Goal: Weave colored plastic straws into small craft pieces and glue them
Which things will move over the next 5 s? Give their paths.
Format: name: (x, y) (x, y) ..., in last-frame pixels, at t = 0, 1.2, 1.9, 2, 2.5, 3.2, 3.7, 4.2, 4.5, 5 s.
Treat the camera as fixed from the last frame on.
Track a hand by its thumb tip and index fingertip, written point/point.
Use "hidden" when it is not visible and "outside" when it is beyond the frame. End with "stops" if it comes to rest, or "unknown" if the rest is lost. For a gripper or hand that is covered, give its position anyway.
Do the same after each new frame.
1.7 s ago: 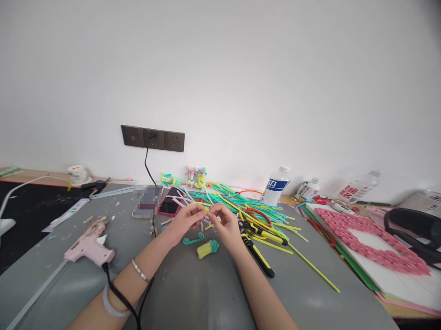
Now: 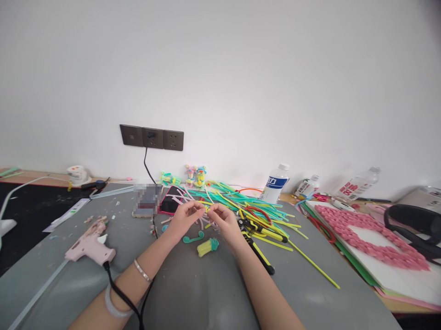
small yellow pipe-cleaner piece: (207, 210) (204, 227) (205, 216) stops
left hand: (206, 210)/(205, 213) (202, 228)/(202, 234) (207, 215)/(204, 221) stops
right hand: (208, 210)/(210, 215) (208, 229)/(206, 232) (204, 217)/(204, 218) stops

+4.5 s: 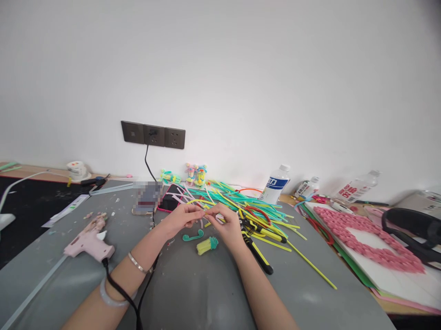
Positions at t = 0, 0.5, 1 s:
small yellow pipe-cleaner piece: (205, 214) (206, 214) (203, 226)
right hand: (206, 214)/(205, 216) (207, 214)/(206, 215) (204, 225)/(205, 227)

